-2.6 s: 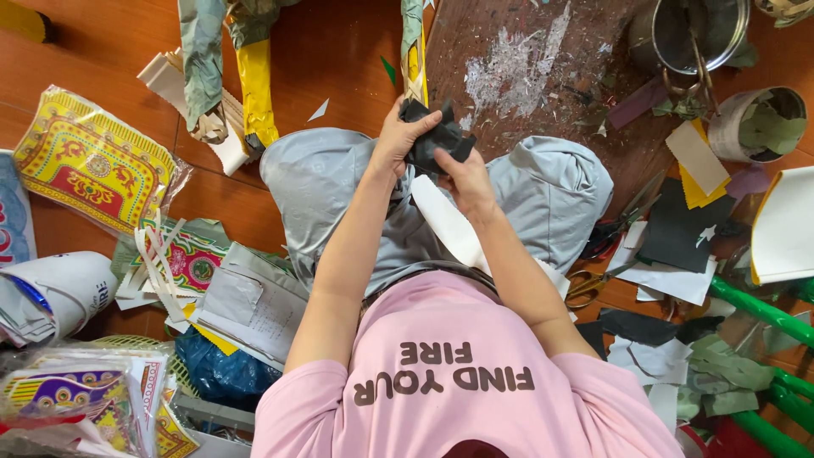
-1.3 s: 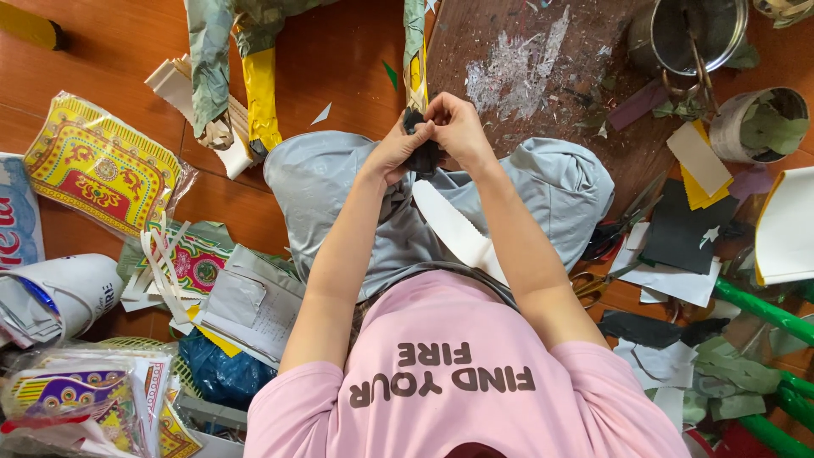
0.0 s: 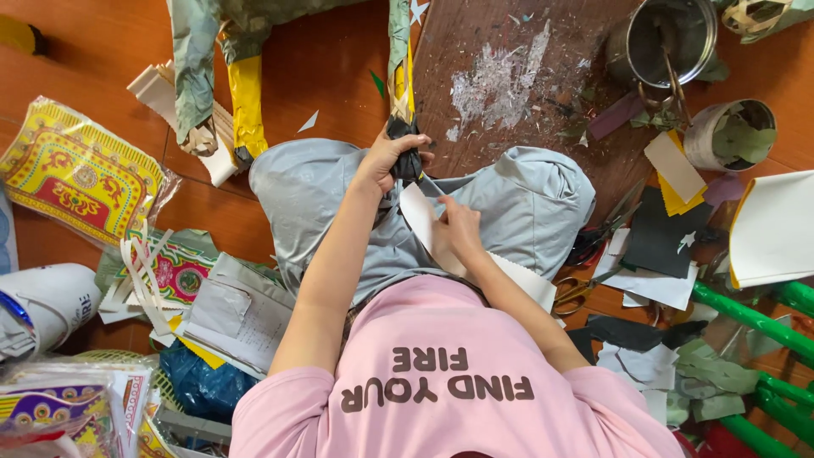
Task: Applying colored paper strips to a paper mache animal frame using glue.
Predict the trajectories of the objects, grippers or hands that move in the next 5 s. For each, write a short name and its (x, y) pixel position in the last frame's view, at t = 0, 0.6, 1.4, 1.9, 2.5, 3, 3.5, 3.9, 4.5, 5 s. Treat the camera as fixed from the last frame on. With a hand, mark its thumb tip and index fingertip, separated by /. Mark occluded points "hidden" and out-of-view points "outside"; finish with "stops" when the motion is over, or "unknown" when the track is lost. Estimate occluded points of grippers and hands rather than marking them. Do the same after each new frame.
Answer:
paper mache animal frame: (254, 19) (261, 18) (259, 15) outside outside outside (261, 33) (251, 47) (260, 37) (260, 37)
crumpled black paper piece: (404, 149) (405, 150) (405, 153) (401, 158) (396, 177) (411, 162) (415, 181) (409, 183) (419, 178) (419, 178)
yellow paper strip with white back: (439, 242) (479, 228) (475, 219) (617, 164) (618, 123) (600, 97) (463, 155) (460, 149) (465, 153) (478, 136)
white-backed serrated paper strip: hidden (548, 279) (452, 139) (499, 218) (525, 221) stops
left hand: (422, 137)/(415, 126) (421, 139)/(418, 125) (423, 146)/(419, 129) (415, 154)/(414, 134) (416, 164)/(418, 147) (402, 119)/(419, 139) (401, 111)/(429, 114) (340, 124)/(372, 129) (391, 149)/(391, 159) (389, 150)/(390, 158)
right hand: (438, 221)/(440, 196) (479, 174)/(479, 178) (468, 165)/(467, 175) (640, 159)/(639, 159) (667, 42)/(675, 32) (617, 65)/(614, 30) (421, 164)/(404, 142) (419, 173)/(397, 150) (453, 162)/(444, 186) (451, 149)/(444, 143)

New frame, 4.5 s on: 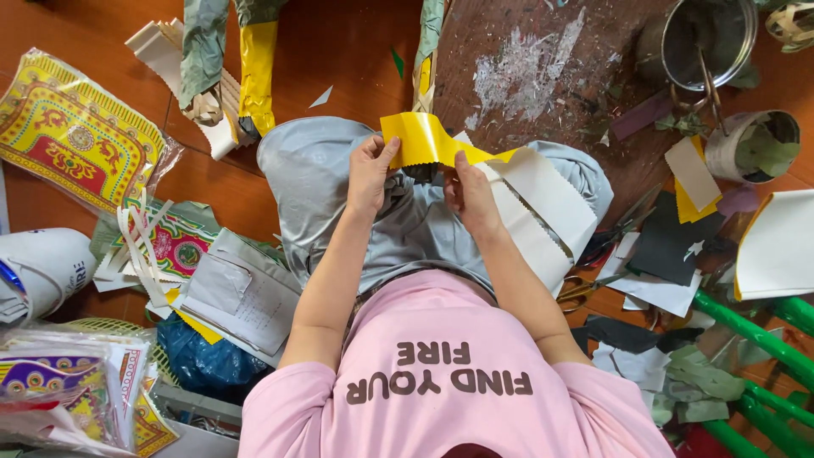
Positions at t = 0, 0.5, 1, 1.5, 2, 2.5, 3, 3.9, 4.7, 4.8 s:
paper mache animal frame: (261, 10) (261, 10) (261, 10) (267, 9) (269, 7) (268, 9) (264, 6) outside outside outside
yellow paper strip with white back: (471, 150) (483, 135) (481, 136) (490, 136) (491, 134) (492, 137) (563, 112) (540, 127) (511, 139) (514, 137)
left hand: (394, 138)/(394, 148) (392, 139)/(392, 146) (396, 143)/(400, 121) (448, 170)/(405, 109) (442, 186)/(411, 108) (445, 158)/(430, 127) (447, 157)/(435, 132) (449, 152)/(437, 130) (429, 163)/(405, 132) (428, 159)/(391, 116)
right hand: (458, 157)/(446, 180) (456, 143)/(449, 136) (455, 142)/(450, 136) (457, 142)/(451, 137) (458, 138)/(453, 132) (457, 142)/(451, 134) (601, 105)/(603, 90) (439, 149)/(461, 113) (427, 111)/(414, 120) (427, 110)/(409, 111)

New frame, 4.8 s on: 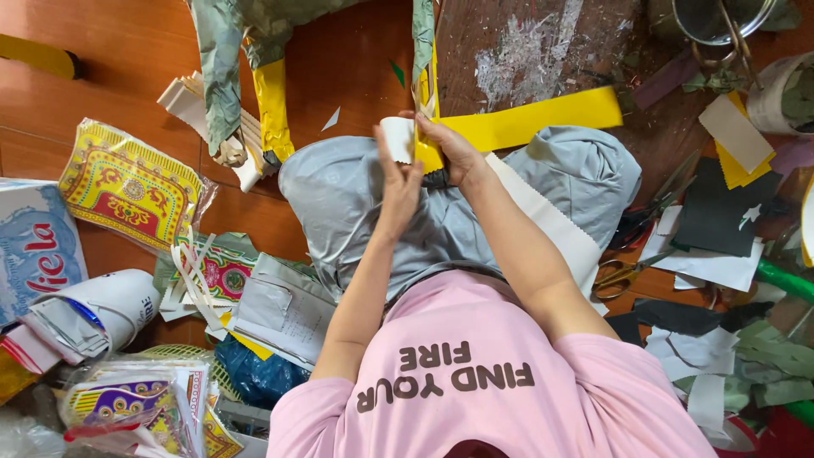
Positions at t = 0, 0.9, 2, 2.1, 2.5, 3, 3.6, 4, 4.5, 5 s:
paper mache animal frame: (277, 20) (293, 1) outside outside outside (284, 14) (309, 1) outside outside outside
crumpled black paper piece: (435, 179) (420, 186) (425, 186) (422, 188) (417, 196) (414, 214) stops
yellow paper strip with white back: (509, 126) (499, 106) (413, 125) (393, 110) (395, 104) (310, 66) (438, 113) (433, 112) (410, 131) (357, 66)
left hand: (425, 163)/(382, 128) (422, 131)/(408, 111) (433, 151)/(384, 109) (404, 129)/(343, 99) (382, 134)/(380, 163) (354, 62)/(353, 65) (433, 131)/(409, 113) (422, 134)/(401, 116) (431, 141)/(401, 101) (371, 66)/(320, 13)
right hand: (419, 115)/(403, 119) (433, 128)/(430, 122) (404, 105)/(401, 108) (403, 104)/(400, 105) (396, 117)/(394, 112) (391, 151)/(416, 103) (436, 114)/(430, 120) (443, 137)/(439, 154) (415, 101)/(405, 113) (400, 131)/(399, 114)

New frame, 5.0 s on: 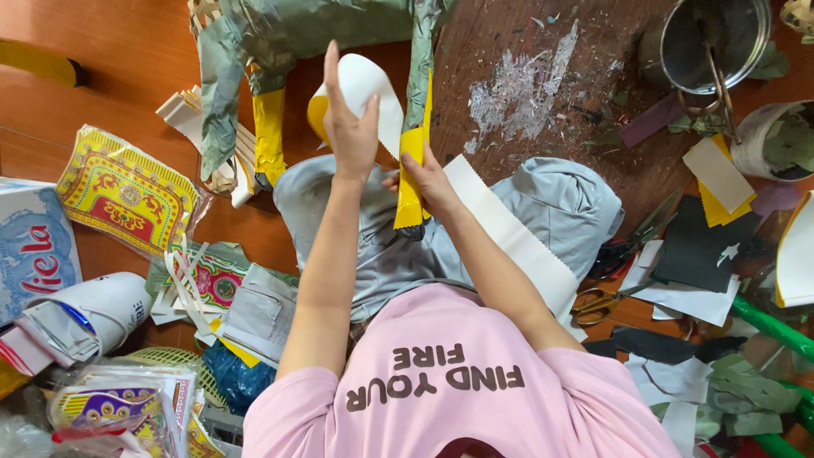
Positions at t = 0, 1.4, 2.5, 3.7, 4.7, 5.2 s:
paper mache animal frame: (328, 25) (330, 16) (322, 20) (315, 29) (312, 13) (307, 14)
crumpled black paper piece: (412, 232) (412, 230) (406, 241) (411, 255) (403, 248) (406, 250)
yellow paper strip with white back: (362, 95) (439, 130) (416, 126) (410, 148) (408, 154) (408, 159)
left hand: (375, 96)/(329, 49) (432, 149)/(414, 119) (402, 85)/(363, 46) (422, 162)/(382, 96) (427, 100)/(410, 92) (399, 92)/(360, 84)
right hand: (401, 155)/(401, 140) (445, 138)/(437, 131) (431, 109)/(421, 110) (416, 88)/(403, 100) (444, 96)/(452, 83) (407, 78)/(407, 61)

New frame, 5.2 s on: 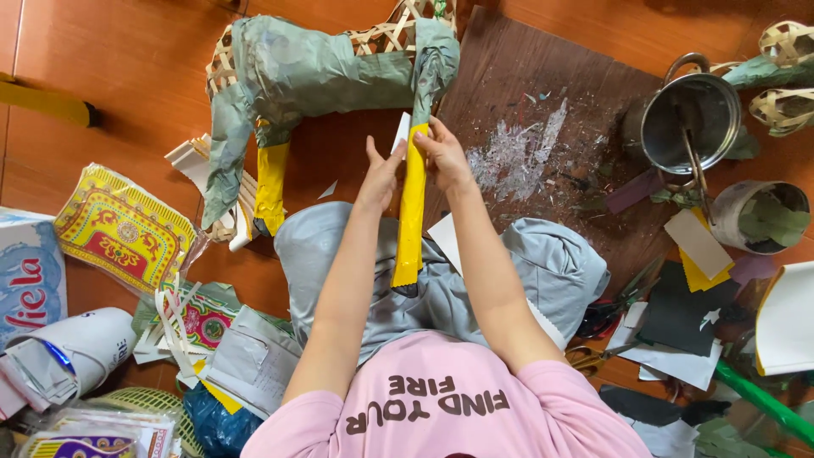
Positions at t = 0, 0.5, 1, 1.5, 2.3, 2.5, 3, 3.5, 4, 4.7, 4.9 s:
paper mache animal frame: (331, 74) (332, 73) (344, 77) (344, 85) (330, 93) (331, 92) (333, 96) (339, 86) (342, 74) stops
crumpled black paper piece: (406, 290) (396, 286) (397, 279) (404, 287) (406, 292) (409, 291) (410, 290) (407, 280) (412, 267) stops
yellow paper strip with white back: (412, 204) (406, 199) (406, 200) (414, 211) (411, 210) (413, 209) (414, 210) (411, 227) (419, 185) stops
glue brush: (694, 163) (694, 163) (701, 153) (632, 171) (447, 180) (433, 172) (566, 163) (668, 155) stops
left hand: (407, 144)/(372, 133) (400, 123)/(423, 128) (402, 121)/(415, 136) (409, 130)/(404, 144) (380, 123)/(421, 117) (378, 126)/(419, 117) (387, 126)/(424, 116) (426, 150)/(410, 113) (413, 107)/(411, 94) (444, 134)/(405, 98) (367, 120)/(327, 98)
right hand: (416, 132)/(416, 117) (529, 138)/(543, 107) (704, 185)/(713, 172) (609, 199)/(611, 188) (484, 197)/(477, 189) (468, 187)/(462, 178) (490, 161)/(485, 151) (665, 191)/(676, 170) (429, 210)/(425, 191) (400, 227)/(407, 213) (405, 234)/(410, 213)

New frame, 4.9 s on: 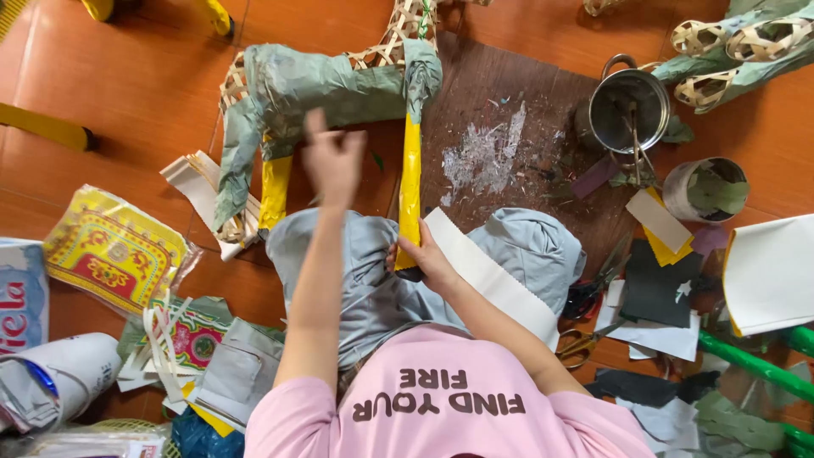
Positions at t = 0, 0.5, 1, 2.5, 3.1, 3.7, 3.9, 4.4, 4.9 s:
paper mache animal frame: (331, 89) (358, 57) (394, 104) (445, 71) stops
crumpled black paper piece: (410, 274) (436, 226) (605, 173) stops
yellow paper strip with white back: (410, 193) (442, 146) (594, 127) stops
flat black paper piece: hidden hidden hidden hidden hidden hidden (643, 305) (645, 296) (667, 279)
left hand: (357, 132)/(319, 114) (236, 166)/(243, 159) (389, 189)/(387, 182) (367, 229)/(367, 226) (366, 219)/(365, 216) (366, 219)/(367, 215) (366, 220)/(367, 216) (369, 222)/(371, 219) (413, 264)/(421, 258)
right hand: (400, 238)/(404, 219) (433, 206)/(437, 190) (594, 188)/(602, 180) (619, 306)/(630, 309) outside/(649, 457) (627, 314)/(628, 317) (609, 317)/(621, 317) (626, 317)/(628, 326) (624, 311)/(635, 310)

